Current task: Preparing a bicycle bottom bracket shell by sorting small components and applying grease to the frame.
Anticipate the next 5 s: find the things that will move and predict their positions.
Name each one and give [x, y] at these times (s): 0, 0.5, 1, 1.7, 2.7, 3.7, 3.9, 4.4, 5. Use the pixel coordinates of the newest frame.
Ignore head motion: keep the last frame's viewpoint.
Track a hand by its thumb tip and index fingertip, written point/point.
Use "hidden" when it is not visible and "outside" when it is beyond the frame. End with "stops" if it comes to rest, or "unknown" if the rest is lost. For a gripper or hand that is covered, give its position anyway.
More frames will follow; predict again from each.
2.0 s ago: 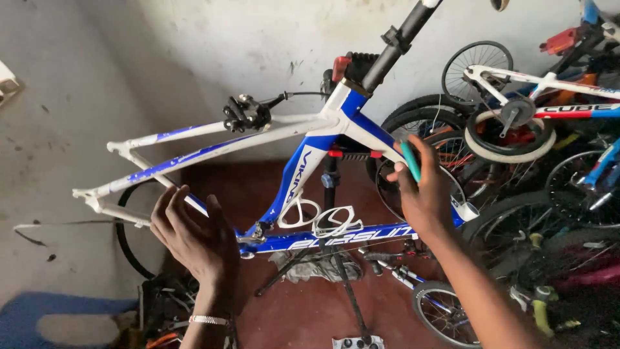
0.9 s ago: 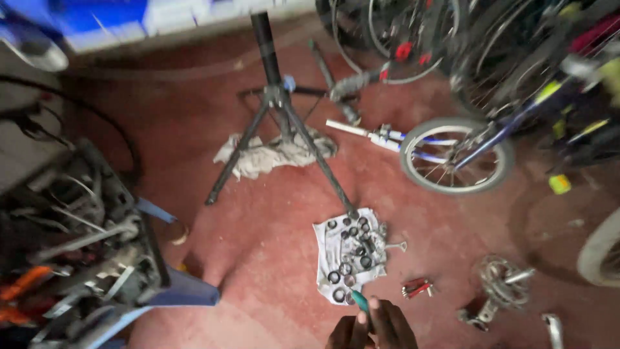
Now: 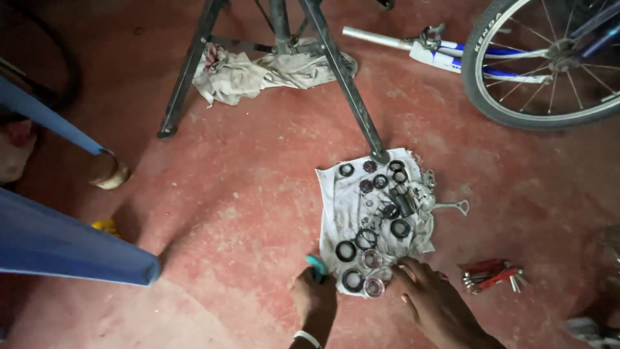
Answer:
teal T-handle hex key: [317, 267] [297, 273] [288, 273] [279, 287] [272, 274] stops
stained white parts cloth: [373, 221] [374, 227] [373, 246] [370, 274] [360, 267] [379, 239] [379, 238] [369, 238] [376, 243]
silver rear derailleur: [431, 197] [431, 197] [431, 197] [431, 197] [431, 197] [431, 197] [431, 197] [425, 206] [451, 205]
left hand: [332, 276]/[327, 273] [306, 285]/[300, 292] [299, 280]/[296, 290] [293, 296]/[283, 302] [306, 300]/[306, 301] [340, 214]/[335, 218] [333, 205]/[329, 210] [316, 205]/[310, 204] [341, 233]/[345, 230]
right hand: [406, 293]/[391, 266] [420, 277]/[410, 260] [435, 305]/[417, 298] [401, 321]/[414, 320] [355, 268]/[349, 245] [417, 191]/[415, 185] [417, 191]/[418, 185] [416, 217]/[423, 200] [427, 213]/[424, 204]

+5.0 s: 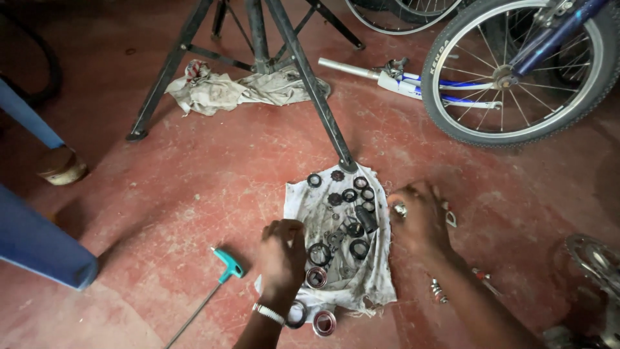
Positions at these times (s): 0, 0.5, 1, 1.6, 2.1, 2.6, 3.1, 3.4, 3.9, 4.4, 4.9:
black cylindrical sleeve: [366, 218] [366, 218] [366, 218] [366, 218] [366, 218] [363, 217] [339, 218] [314, 242] stops
thin black ring: [319, 254] [319, 254] [319, 254] [332, 242] [321, 249] [304, 258] [286, 248] [286, 244] [282, 243] hidden hidden
small black and silver bearing: [314, 180] [314, 180] [314, 180] [314, 180] [314, 180] [314, 180] [314, 180] [314, 180] [314, 180] [310, 182] [310, 195]
left hand: [299, 232]/[303, 230] [280, 267]/[284, 257] [282, 281]/[279, 266] [292, 288]/[286, 269] [315, 247]/[323, 246] [296, 244]/[304, 239] [275, 234]/[287, 228] [278, 230]/[287, 225] [276, 231]/[284, 224] [291, 209]/[295, 205] [297, 204]/[302, 205]
right hand: [390, 216]/[387, 207] [357, 235]/[351, 232] [344, 247]/[341, 237] [328, 250]/[329, 243] [316, 273]/[317, 251] [361, 226]/[371, 217] [338, 229]/[345, 212] [354, 217]/[354, 207] [372, 208]/[368, 203] [310, 187]/[311, 180] [319, 199]/[313, 196]

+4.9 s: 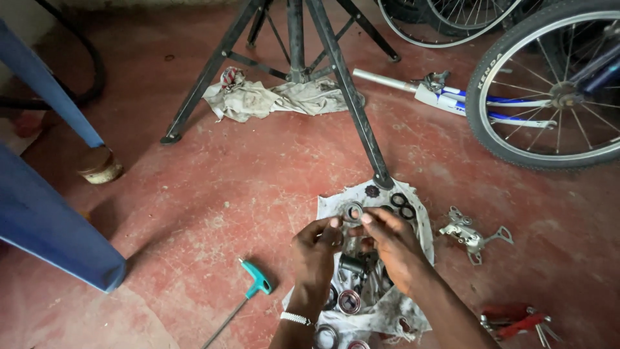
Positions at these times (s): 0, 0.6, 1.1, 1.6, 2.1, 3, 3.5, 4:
small black and silver bearing: [354, 213] [350, 243] [336, 255] [353, 271] [360, 273] [338, 281] stops
reddish metal bearing cup: [358, 346] [358, 346] [358, 346] [358, 346] outside [329, 268] [338, 268] [339, 266]
left hand: [337, 221]/[341, 222] [339, 250]/[347, 253] [325, 258]/[332, 257] [338, 284]/[338, 280] outside [347, 300]/[328, 255] [344, 299]/[333, 255] [333, 285]/[333, 254]
right hand: [363, 218]/[353, 213] [353, 238]/[351, 227] [365, 263]/[351, 251] [352, 262]/[349, 271] [363, 270]/[353, 272] [346, 275]/[345, 262] [344, 274]/[348, 261] [344, 271]/[351, 259]

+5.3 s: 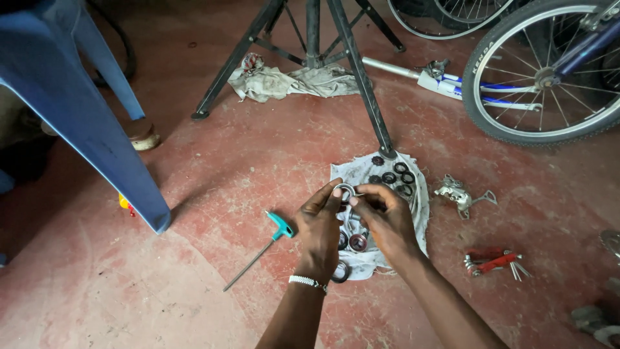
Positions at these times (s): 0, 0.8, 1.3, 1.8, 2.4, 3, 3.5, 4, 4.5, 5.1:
small black and silver bearing: [345, 193] [352, 196] [355, 216] [378, 215] [366, 233] [381, 219] [370, 214] [373, 220] [364, 231] [364, 209]
reddish metal bearing cup: [344, 195] [351, 197] [355, 216] [329, 214] [335, 220] [333, 219] [333, 219] [333, 219] [333, 219] hidden
reddish metal bearing cup: [357, 242] [357, 242] [357, 242] [357, 242] [357, 242] [357, 242] [357, 242] [357, 242] [355, 239] [363, 212]
left hand: [339, 191]/[339, 180] [346, 199]/[346, 191] [349, 211]/[346, 209] [324, 212]/[323, 211] [329, 218]/[328, 218] [366, 224]/[367, 221] [366, 214]/[363, 216] [356, 241]/[351, 237] [349, 246]/[353, 243] [360, 213]/[355, 201]
right hand: [352, 198]/[356, 191] [359, 202]/[361, 193] [363, 218]/[365, 212] [377, 211]/[375, 209] [358, 239]/[358, 228] [382, 221]/[369, 192] [370, 227]/[362, 188] [372, 213]/[371, 211] [366, 228]/[366, 221] [370, 209]/[373, 201]

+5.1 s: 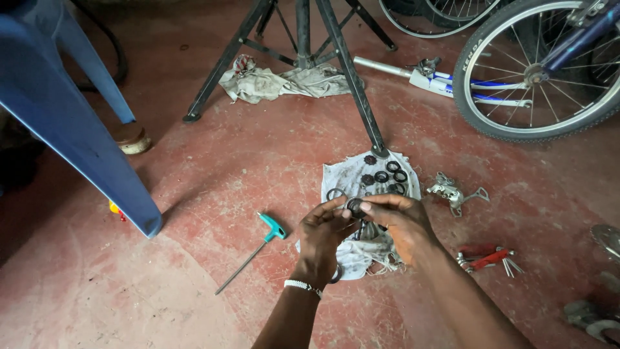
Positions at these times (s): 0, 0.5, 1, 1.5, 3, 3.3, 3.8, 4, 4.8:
left hand: [351, 211]/[346, 199] [351, 206]/[347, 193] [346, 200]/[343, 191] [346, 200]/[345, 191] [350, 199]/[350, 191] [350, 203]/[347, 192] [346, 200]/[346, 196] [339, 202]/[346, 195] [346, 206]/[348, 204]
right hand: [361, 206]/[364, 198] [358, 198]/[361, 192] [348, 200]/[353, 189] [359, 197]/[359, 189] [352, 203]/[358, 194] [354, 204]/[362, 196] [351, 206]/[357, 197] [344, 209]/[351, 197] [358, 205]/[365, 199]

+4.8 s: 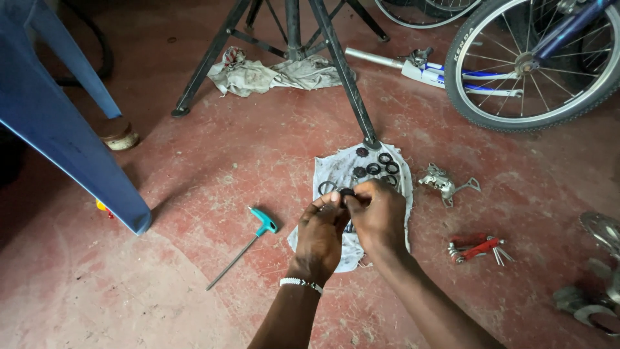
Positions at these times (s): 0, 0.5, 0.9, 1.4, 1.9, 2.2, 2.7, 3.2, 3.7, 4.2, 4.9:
left hand: [336, 198]/[338, 196] [333, 201]/[336, 196] [349, 199]/[344, 191] [330, 192]/[334, 191] [336, 194]/[341, 190] [331, 189]/[342, 187] [332, 191]/[342, 191] [331, 197]/[340, 188] [336, 202]/[342, 190] [332, 194]/[339, 186] [336, 189]/[341, 180]
right hand: [348, 197]/[355, 190] [346, 198]/[348, 195] [351, 198]/[352, 195] [335, 199]/[346, 192] [341, 202]/[347, 194] [334, 204]/[339, 191] [339, 201]/[342, 192] [346, 203]/[352, 203] [349, 207]/[351, 207] [342, 200]/[347, 199] [349, 197]/[351, 194]

